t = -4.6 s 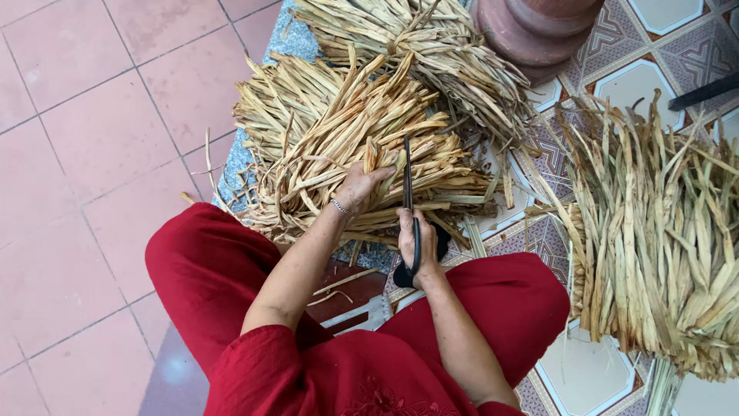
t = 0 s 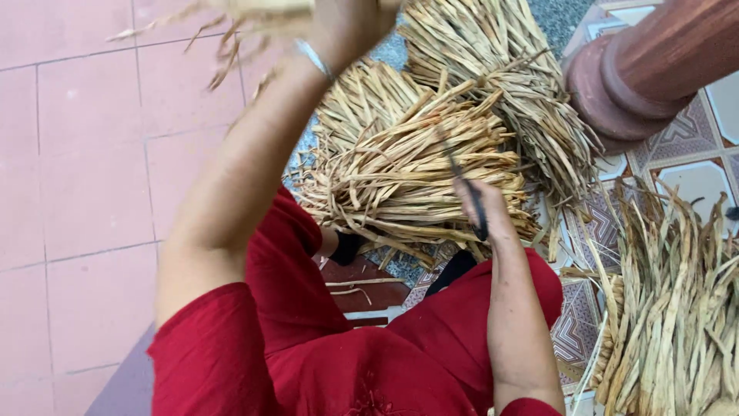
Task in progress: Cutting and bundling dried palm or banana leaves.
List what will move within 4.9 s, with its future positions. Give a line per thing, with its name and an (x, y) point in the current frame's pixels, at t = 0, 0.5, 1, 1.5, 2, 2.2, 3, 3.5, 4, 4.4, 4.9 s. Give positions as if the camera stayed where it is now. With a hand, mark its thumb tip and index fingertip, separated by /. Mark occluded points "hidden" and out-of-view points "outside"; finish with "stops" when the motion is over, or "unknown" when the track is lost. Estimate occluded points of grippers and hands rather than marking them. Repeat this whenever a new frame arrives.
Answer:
black-handled scissors: (464, 187) (508, 172) (493, 173) (489, 175) (525, 179) (529, 178) (530, 176) (524, 175) (507, 164) (536, 176) (535, 184)
bunch of long dried leaves: (260, 21) (381, 158) (388, 162) (410, 135) (379, 191) (378, 199) (392, 183) (418, 161) (431, 171) (381, 104) (406, 162)
left hand: (387, 26)/(385, 13) (402, 158)/(402, 154) (411, 164)/(408, 156) (432, 149)/(436, 142) (421, 204)/(424, 203) (418, 216)/(423, 210) (416, 182)/(416, 177) (437, 179)/(437, 172) (450, 187)/(453, 172) (421, 98)/(414, 93) (425, 164)/(424, 161)
right hand: (456, 184)/(455, 191) (513, 169)/(492, 176) (502, 167)/(479, 176) (485, 171)/(477, 179) (532, 174)/(511, 176) (536, 175)/(514, 176) (519, 171)/(513, 180) (495, 180)/(509, 173) (479, 180)/(494, 164) (511, 183)/(520, 176) (511, 187)/(521, 179)

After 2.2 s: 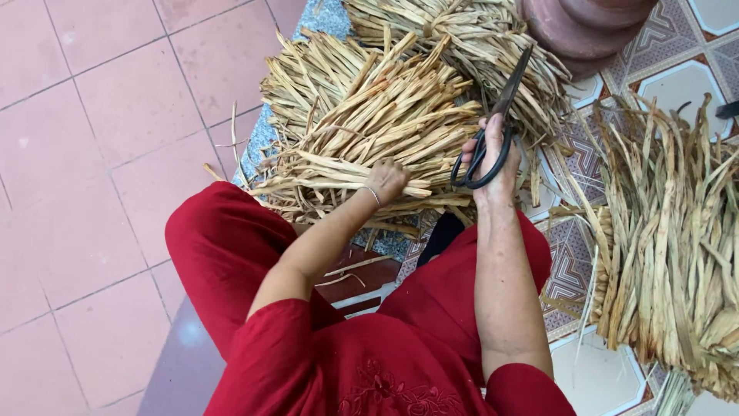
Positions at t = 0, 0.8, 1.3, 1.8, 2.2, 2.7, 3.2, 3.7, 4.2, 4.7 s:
black-handled scissors: (495, 124) (495, 122) (488, 122) (465, 116) (499, 122) (499, 130) (465, 152) (425, 167) (430, 164) (416, 187)
bunch of long dried leaves: (352, 177) (364, 157) (380, 129) (388, 141) (298, 88) (372, 131) (379, 123) (371, 132) (376, 142) (358, 131)
left hand: (397, 185)/(401, 177) (388, 149)/(387, 145) (404, 145)/(404, 136) (412, 153)/(413, 136) (341, 69)/(332, 66) (392, 129)/(391, 126) (406, 119)/(403, 115) (400, 122)/(399, 116) (402, 133)/(403, 123) (373, 110)/(375, 109)
right hand: (501, 119)/(481, 124) (481, 119)/(478, 130) (458, 135)/(474, 122) (438, 141)/(452, 119) (473, 136)/(483, 125) (474, 141)/(484, 128) (458, 151)/(454, 152) (431, 172)/(420, 159) (429, 166)/(418, 167) (427, 173)/(408, 193)

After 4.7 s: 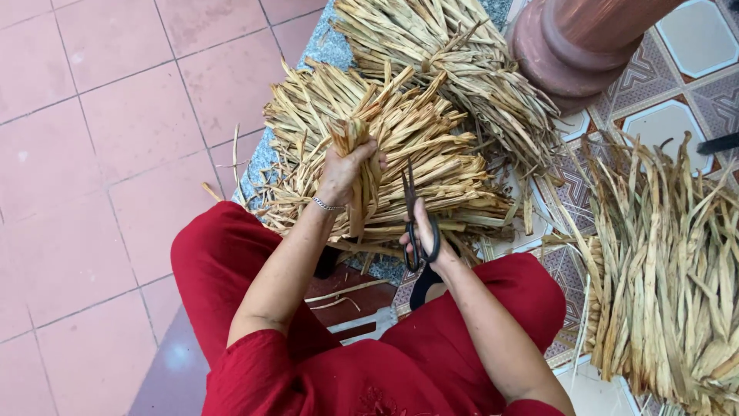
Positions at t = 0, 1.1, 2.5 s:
black-handled scissors: (412, 215) (420, 195) (407, 185)
bunch of long dried leaves: (358, 162) (376, 140) (355, 171)
left hand: (374, 142)/(375, 141) (394, 133)/(387, 135) (376, 167)/(377, 149)
right hand: (424, 203)/(404, 220) (426, 190)/(409, 200) (384, 194)/(394, 183)

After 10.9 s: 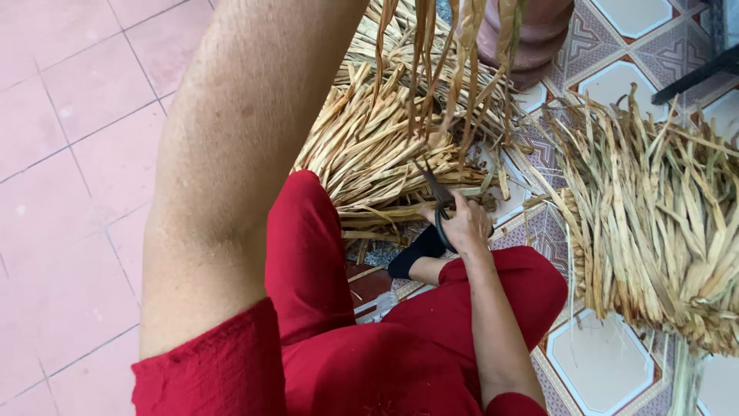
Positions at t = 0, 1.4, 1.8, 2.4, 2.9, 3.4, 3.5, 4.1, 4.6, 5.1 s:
black-handled scissors: (441, 201) (442, 211) (446, 210) (422, 236) (400, 203) (410, 201) (411, 202) (430, 220) (445, 234) (452, 236)
bunch of long dried leaves: hidden hidden hidden hidden (633, 208) (588, 206) (587, 211) hidden hidden hidden
right hand: (423, 215)/(452, 194) (430, 224)/(440, 205) (431, 227)/(450, 203) (408, 250)/(426, 239) (413, 234)/(439, 214) (442, 228)/(465, 214) (441, 233)/(462, 220) (432, 233)/(447, 221) (437, 243)/(454, 232) (450, 246)/(462, 233)

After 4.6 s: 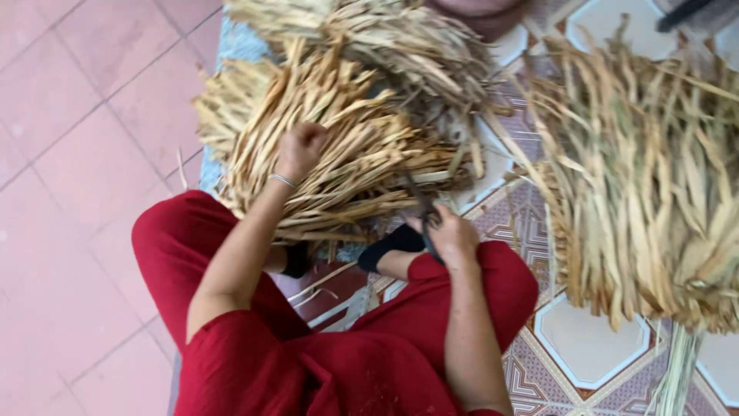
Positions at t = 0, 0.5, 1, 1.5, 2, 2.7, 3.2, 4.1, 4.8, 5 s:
black-handled scissors: (424, 210) (435, 208) (427, 176) (388, 126) (376, 147) (392, 134) (422, 133) (389, 137) (392, 132) (394, 134)
small bunch of dried leaf strips: hidden hidden (330, 143) (335, 140) (338, 138) (344, 147) (370, 152) (349, 157) (347, 150) (329, 140)
left hand: (323, 134)/(323, 130) (328, 181)/(323, 175) (316, 157)/(316, 151) (330, 171)/(337, 159) (331, 169)/(337, 165) (333, 173)/(338, 158) (346, 176)/(349, 166) (341, 166)/(345, 165) (347, 176)/(351, 172) (334, 163)/(335, 147)
right hand: (414, 222)/(435, 206) (433, 221)/(447, 203) (433, 176)/(418, 176) (347, 166)/(356, 140) (342, 175)/(353, 144) (358, 157)/(364, 136) (383, 149)/(400, 121) (360, 173)/(373, 131) (367, 163)/(384, 129) (373, 167)/(383, 138)

